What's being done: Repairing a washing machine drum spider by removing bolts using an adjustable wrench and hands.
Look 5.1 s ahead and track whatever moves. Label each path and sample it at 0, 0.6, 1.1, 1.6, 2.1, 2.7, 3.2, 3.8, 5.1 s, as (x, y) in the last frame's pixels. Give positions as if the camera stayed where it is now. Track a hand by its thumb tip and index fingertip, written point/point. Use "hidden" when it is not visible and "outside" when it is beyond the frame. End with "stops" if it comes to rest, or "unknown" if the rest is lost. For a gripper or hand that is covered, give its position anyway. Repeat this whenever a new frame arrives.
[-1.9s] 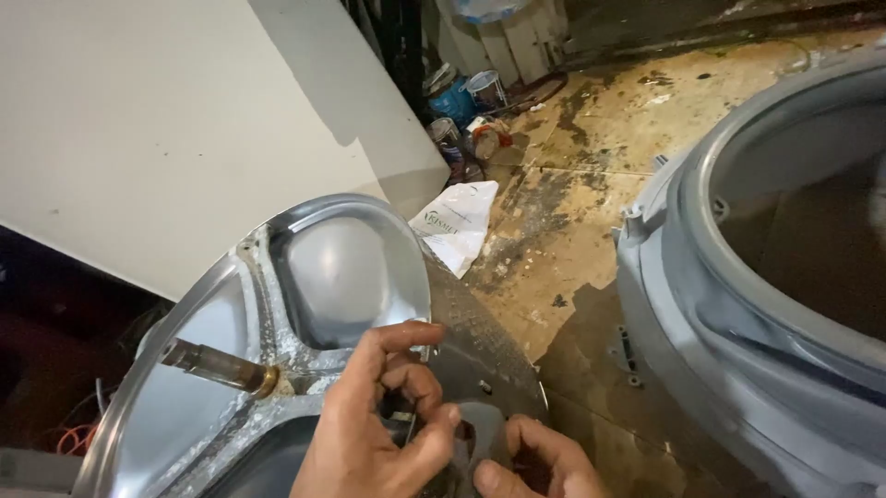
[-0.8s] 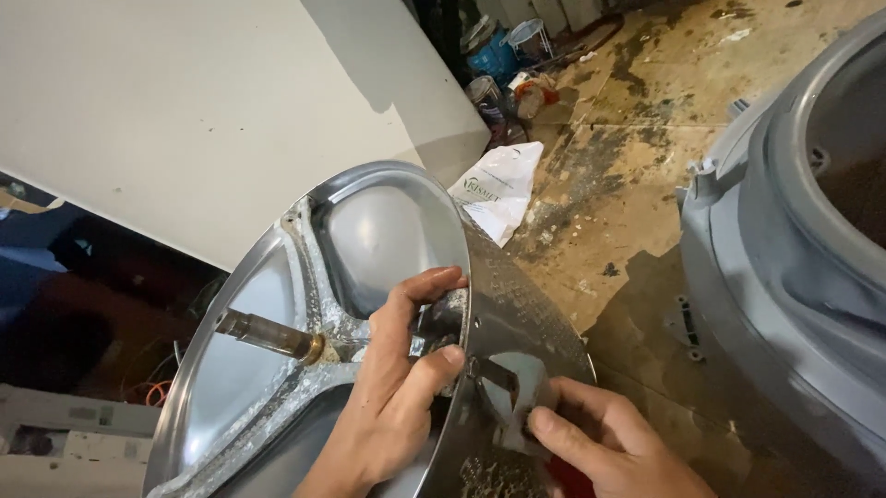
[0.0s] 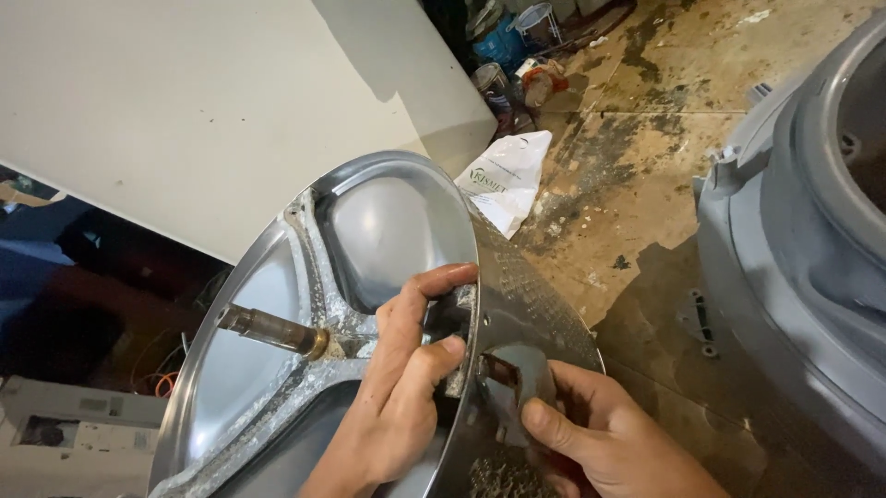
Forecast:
adjustable wrench with red handle: (523, 401) (521, 392) (526, 402) (521, 412) (504, 430) (541, 396) (530, 395) (514, 419) (519, 389)
left hand: (449, 354)/(476, 279) (448, 358)/(478, 279) (448, 353)/(475, 278) (458, 327)/(466, 262) (459, 326)/(465, 262) (453, 319)/(464, 265) (457, 321)/(466, 257) (452, 318)/(460, 252) (472, 292)/(479, 248)
right hand: (528, 409)/(512, 416) (527, 404)/(516, 411) (542, 407)/(516, 416) (537, 415)/(509, 429) (540, 436)/(495, 458) (565, 411)/(535, 401) (542, 407)/(535, 424) (544, 443)/(522, 458) (539, 399)/(498, 391)

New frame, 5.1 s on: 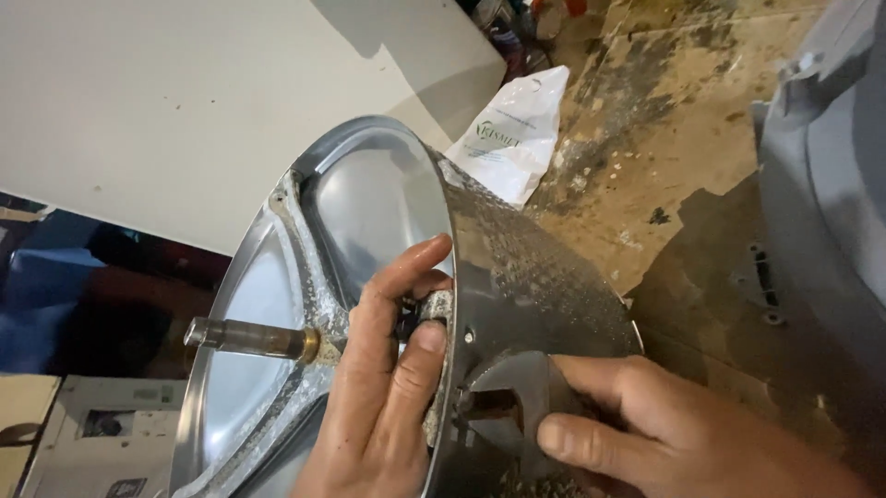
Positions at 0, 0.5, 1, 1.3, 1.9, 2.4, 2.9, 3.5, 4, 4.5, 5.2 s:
adjustable wrench with red handle: (526, 415) (529, 426) (520, 435) (520, 434) (516, 433) (545, 394) (527, 375) (525, 394) (521, 406) (508, 415) (603, 400)
left hand: (431, 329)/(446, 254) (433, 328)/(432, 232) (432, 340)/(429, 231) (434, 337)/(430, 227) (421, 350)/(406, 240) (409, 315)/(420, 246) (406, 311)/(428, 247) (408, 316)/(417, 231) (409, 318)/(420, 229) (402, 319)/(426, 238) (400, 318)/(406, 231)
right hand: (551, 432)/(502, 414) (537, 440)/(481, 424) (540, 451)/(485, 429) (539, 452)/(488, 423) (542, 453)/(494, 413) (563, 406)/(522, 386) (526, 380)/(515, 395) (530, 380)/(538, 428) (532, 380)/(512, 435) (519, 385)/(490, 424) (652, 359)/(590, 437)

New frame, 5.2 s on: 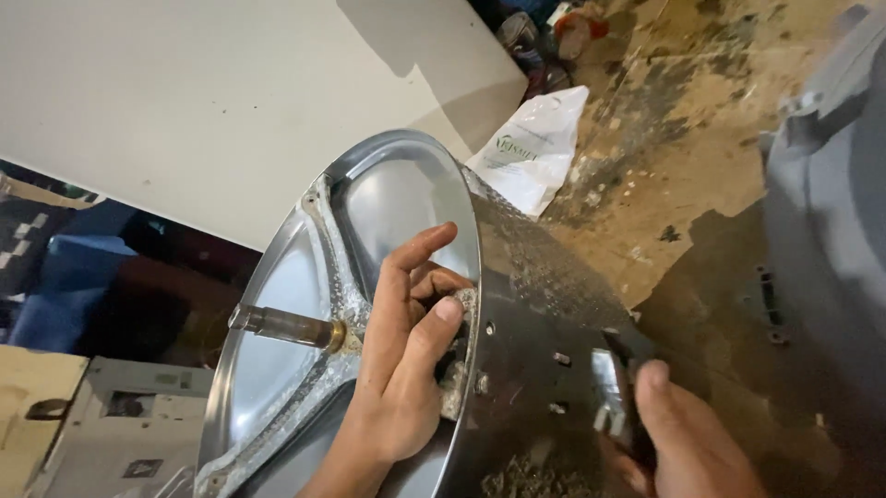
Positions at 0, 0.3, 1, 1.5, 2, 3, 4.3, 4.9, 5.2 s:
adjustable wrench with red handle: (617, 404) (647, 393) (612, 401) (540, 433) (551, 407) (547, 388) (547, 391) (542, 387) (536, 345)
left hand: (447, 309)/(452, 235) (447, 300)/(452, 233) (449, 296)/(456, 236) (448, 312)/(462, 246) (426, 320)/(445, 254) (430, 320)/(453, 250) (436, 321)/(456, 251) (422, 312)/(446, 245) (424, 312)/(448, 246)
right hand: (665, 368)/(603, 439) (687, 364)/(625, 415) (617, 388)/(585, 394) (561, 467)/(535, 414) (584, 437)/(551, 394) (582, 411)/(557, 367) (566, 393)/(556, 416) (565, 395)/(561, 417) (555, 356)/(568, 348)

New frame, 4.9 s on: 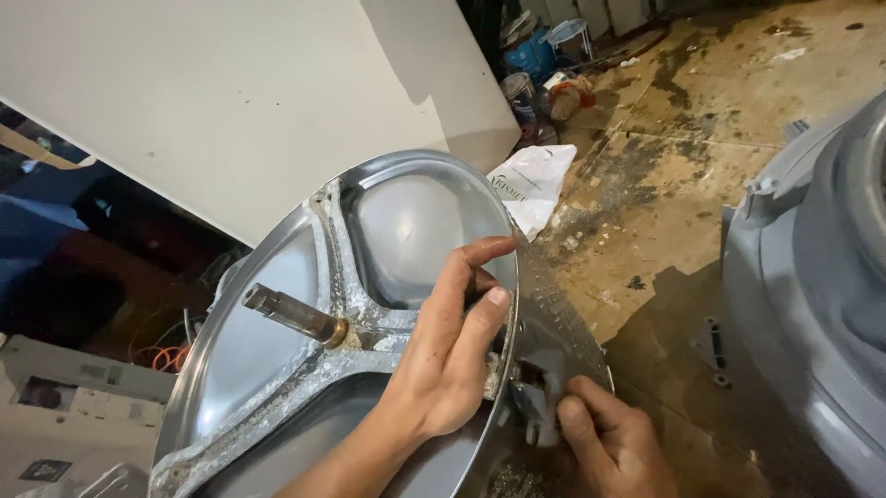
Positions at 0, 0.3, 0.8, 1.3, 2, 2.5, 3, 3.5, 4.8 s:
adjustable wrench with red handle: (543, 398) (551, 355) (569, 394) (535, 425) (538, 417) (540, 418) (545, 419) (525, 409) (553, 422)
right hand: (567, 406)/(557, 428) (571, 364)/(577, 361) (589, 407)/(578, 431) (576, 440)/(526, 449) (561, 424)/(531, 424) (564, 426)/(523, 422) (566, 431)/(528, 427) (543, 412)/(515, 422) (596, 448)/(567, 409)

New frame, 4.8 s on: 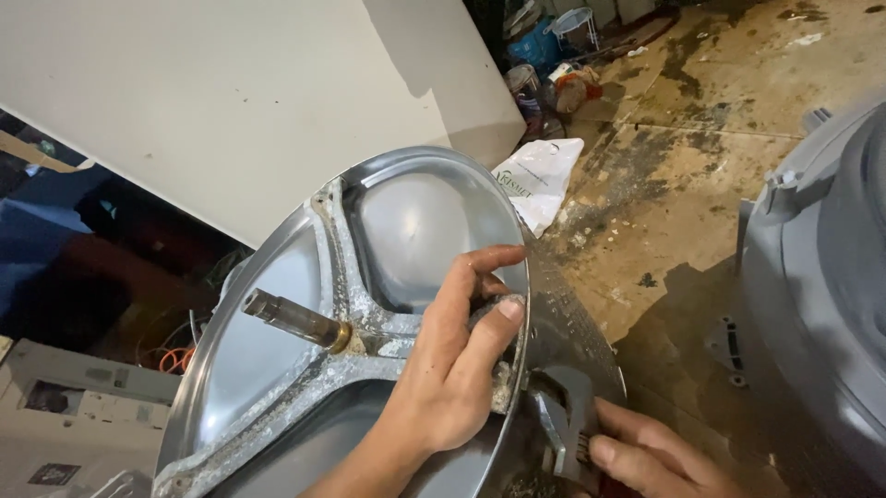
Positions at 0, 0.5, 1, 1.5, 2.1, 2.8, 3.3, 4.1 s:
adjustable wrench with red handle: (569, 429) (568, 424) (567, 422) (557, 427) (558, 417) (572, 399) (556, 432) (573, 362)
right hand: (616, 458)/(584, 415) (605, 449)/(567, 396) (599, 445)/(554, 423) (573, 445)/(536, 434) (565, 424)/(546, 439) (577, 418)/(567, 432) (570, 448)/(524, 412) (569, 409)/(587, 375)

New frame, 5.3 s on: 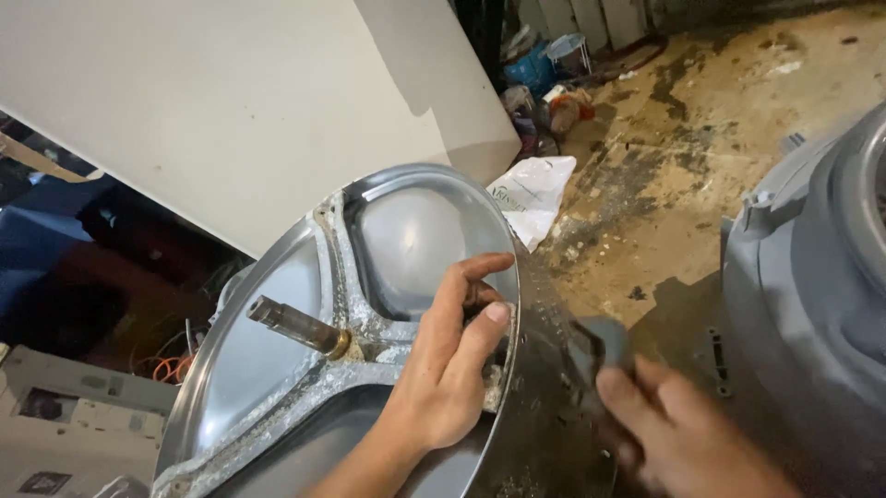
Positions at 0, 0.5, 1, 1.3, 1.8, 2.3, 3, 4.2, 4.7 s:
adjustable wrench with red handle: (602, 376) (559, 436) (552, 422) (564, 373) (550, 429) (567, 371) outside hidden hidden
left hand: (492, 315)/(510, 264) (474, 312)/(488, 258) (482, 313)/(516, 284) (480, 312)/(514, 282) (483, 311)/(516, 282) (483, 312)/(514, 285) (474, 311)/(507, 290) (466, 303)/(501, 283) (464, 275)/(489, 269)
right hand: (613, 378)/(592, 411) (584, 456)/(555, 426) (561, 442)/(537, 445) (572, 408)/(545, 379) (563, 446)/(532, 453) (571, 400)/(551, 355) (619, 475)/(633, 463) (585, 412)/(607, 401) unknown

